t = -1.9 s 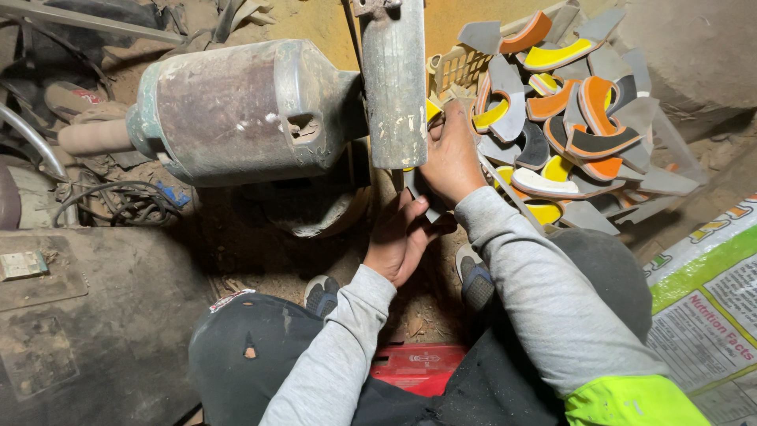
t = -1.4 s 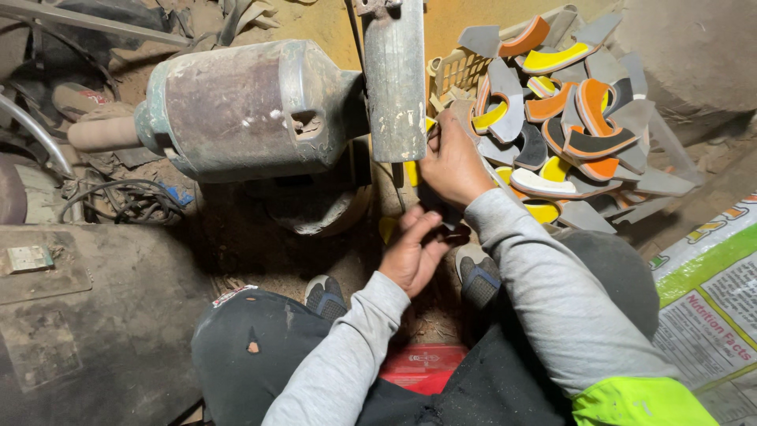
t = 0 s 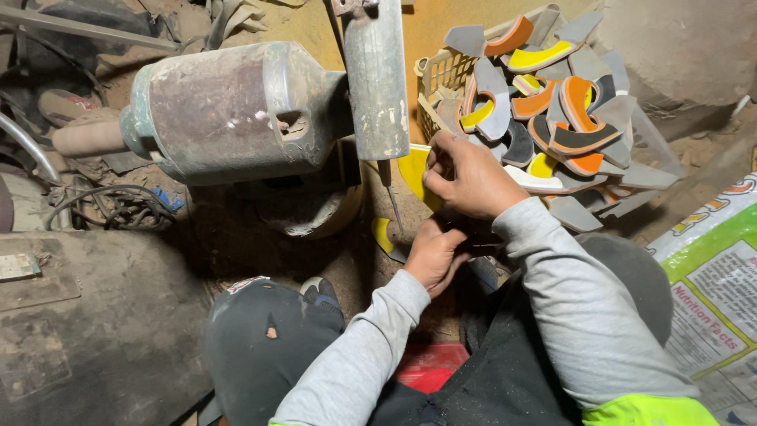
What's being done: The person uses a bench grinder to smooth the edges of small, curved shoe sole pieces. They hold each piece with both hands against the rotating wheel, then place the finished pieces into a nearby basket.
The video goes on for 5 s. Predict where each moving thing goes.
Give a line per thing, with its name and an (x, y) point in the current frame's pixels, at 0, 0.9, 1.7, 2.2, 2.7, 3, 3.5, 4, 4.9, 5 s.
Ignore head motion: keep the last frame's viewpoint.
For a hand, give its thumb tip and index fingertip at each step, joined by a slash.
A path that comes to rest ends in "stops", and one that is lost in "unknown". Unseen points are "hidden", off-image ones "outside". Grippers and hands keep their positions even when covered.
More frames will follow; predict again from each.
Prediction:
yellow and gray curved sole piece: (423, 193) (418, 183) (416, 182) (408, 180) (401, 181) (399, 178) (399, 172) (399, 170) (436, 193) (430, 192)
left hand: (468, 232)/(473, 213) (488, 223)/(496, 203) (473, 226)/(483, 209) (457, 228)/(467, 212) (432, 220)/(440, 196) (424, 217)/(428, 204) (418, 198)/(421, 191) (416, 189)/(421, 175) (464, 233)/(472, 231) (461, 227)/(470, 226)
right hand: (429, 175)/(437, 160) (425, 178)/(418, 150) (421, 168)/(414, 136) (414, 164)/(421, 133) (407, 150)/(423, 141) (404, 141)/(422, 137) (401, 132)/(424, 127) (397, 124)/(422, 113) (442, 168)/(444, 161) (430, 163)/(439, 154)

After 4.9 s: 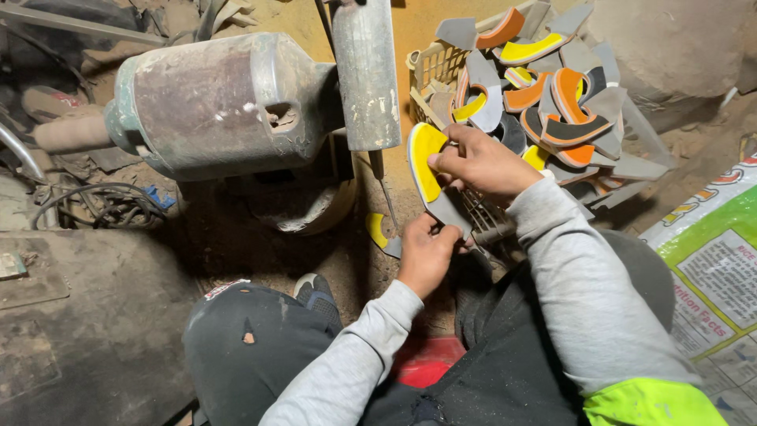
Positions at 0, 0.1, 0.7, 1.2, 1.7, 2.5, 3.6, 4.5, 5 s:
yellow and gray curved sole piece: (429, 187) (423, 186) (395, 165) (395, 165) (434, 194) (400, 175) (435, 194) (405, 177) (407, 169)
left hand: (458, 226)/(465, 224) (455, 221)/(463, 220) (412, 190)/(420, 195) (421, 192)/(427, 194) (444, 231)/(446, 217) (435, 203)/(440, 202) (434, 227)/(427, 214) (445, 222)/(445, 217) (401, 200)/(389, 194)
right hand: (434, 162)/(437, 155) (423, 157)/(432, 148) (391, 124)/(415, 118) (388, 127)/(411, 119) (447, 184)/(432, 170) (403, 151)/(415, 138) (444, 179)/(425, 166) (408, 163)/(403, 143) (411, 165)/(418, 131)

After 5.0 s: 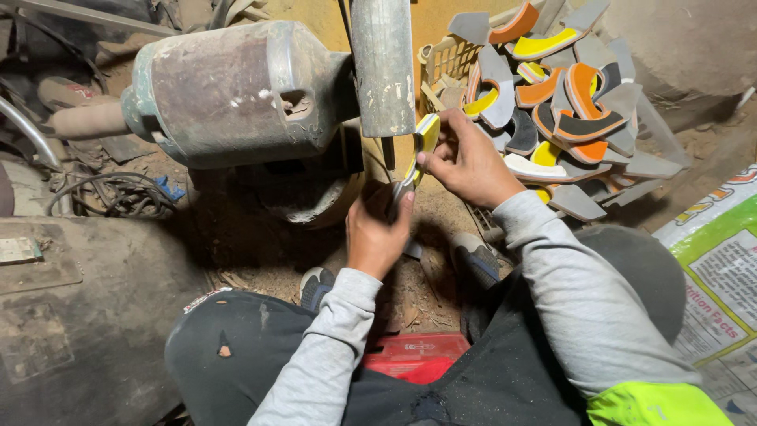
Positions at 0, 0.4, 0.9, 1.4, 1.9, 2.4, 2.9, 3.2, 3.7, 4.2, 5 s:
yellow and gray curved sole piece: (418, 163) (403, 163) (401, 163) (401, 162) (401, 163) (400, 170) (397, 175) (393, 178) (389, 181) (386, 185) (386, 188)
left hand: (410, 194)/(398, 187) (397, 188)/(386, 185) (400, 185)/(391, 181) (400, 184)/(393, 180) (400, 185)/(391, 182) (392, 190)/(385, 188) (377, 200)/(370, 196) (372, 203)/(363, 205) (355, 205)/(354, 212) (354, 204)/(356, 210) (362, 222)/(360, 215)
right hand: (421, 159)/(429, 125) (412, 151)/(424, 107) (413, 147)/(424, 103) (414, 146)/(424, 100) (412, 146)/(422, 100) (407, 151)/(419, 111) (403, 160)/(417, 124) (402, 164)/(417, 132) (399, 172)/(416, 146) (396, 176)/(416, 154) (409, 187)/(409, 160)

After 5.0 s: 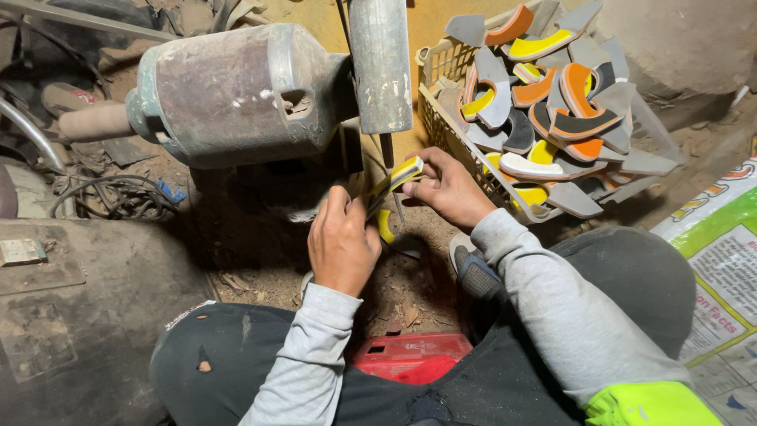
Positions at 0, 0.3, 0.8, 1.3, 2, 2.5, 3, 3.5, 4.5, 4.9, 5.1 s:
yellow and gray curved sole piece: (386, 188) (397, 180) (390, 180) (385, 188) (409, 186) (404, 174) (403, 174) (400, 177) (381, 188) (373, 198) (368, 199)
left hand: (362, 222)/(360, 214) (373, 211)/(364, 207) (365, 200)/(365, 197) (359, 207)/(360, 204) (380, 191)/(386, 191) (377, 181)/(382, 181) (374, 178)/(382, 176) (368, 180)/(377, 172) (350, 184)/(352, 181) (341, 186)/(340, 188) (339, 187)/(337, 180)
right hand: (408, 187)/(408, 161) (408, 165)/(417, 137) (402, 165)/(414, 136) (396, 180)/(411, 156) (429, 154)/(434, 150) (420, 137)/(434, 137) (421, 137)/(438, 134) (416, 138)/(429, 139) (402, 163)/(415, 161) (399, 187)/(417, 184) (406, 199)/(412, 197)

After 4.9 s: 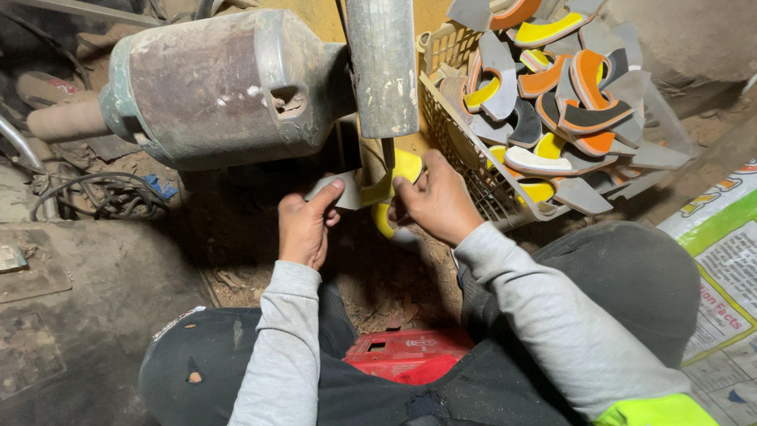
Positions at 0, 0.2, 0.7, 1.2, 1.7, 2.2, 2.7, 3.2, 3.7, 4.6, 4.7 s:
yellow and gray curved sole piece: (371, 194) (366, 196) (399, 177) (402, 169) (401, 170) (395, 175) (379, 184) (373, 191) (370, 194) (394, 173) (390, 175)
left hand: (339, 182)/(338, 184) (336, 184)/(334, 176) (367, 186)/(367, 169) (372, 175)/(378, 168) (368, 177)/(375, 165) (358, 180)/(362, 169) (345, 182)/(350, 174) (336, 186)/(338, 190) (347, 187)/(340, 171) (356, 180)/(363, 170) (354, 181)/(359, 171)
right hand: (399, 182)/(418, 178) (406, 194)/(413, 192) (429, 139)/(440, 142) (427, 123)/(442, 126) (423, 123)/(437, 128) (417, 135)/(429, 140) (409, 157)/(426, 165) (403, 181)/(425, 187) (419, 193)/(418, 194) (421, 133)/(428, 135) (418, 137)/(424, 140)

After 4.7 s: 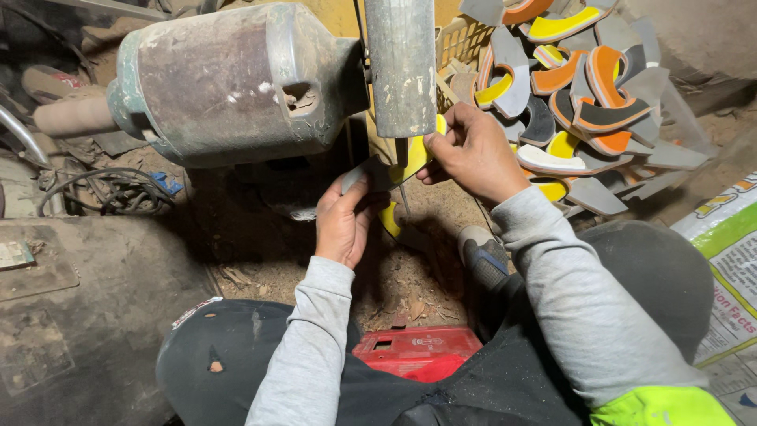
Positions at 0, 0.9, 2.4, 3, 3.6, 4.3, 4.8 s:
yellow and gray curved sole piece: (399, 173) (379, 193) (392, 175) (390, 186) (388, 188) (371, 205) (367, 201)
left hand: (362, 179)/(367, 168) (344, 187)/(347, 188) (356, 180)/(365, 172) (356, 187)/(360, 176) (358, 192)/(364, 178) (341, 195)/(341, 182) (343, 195)/(335, 177)
right hand: (428, 135)/(435, 137) (412, 179)/(432, 184) (428, 138)/(435, 139) (433, 158)/(438, 159) (421, 153)/(428, 153) (419, 195)/(429, 193) (427, 199)/(425, 194)

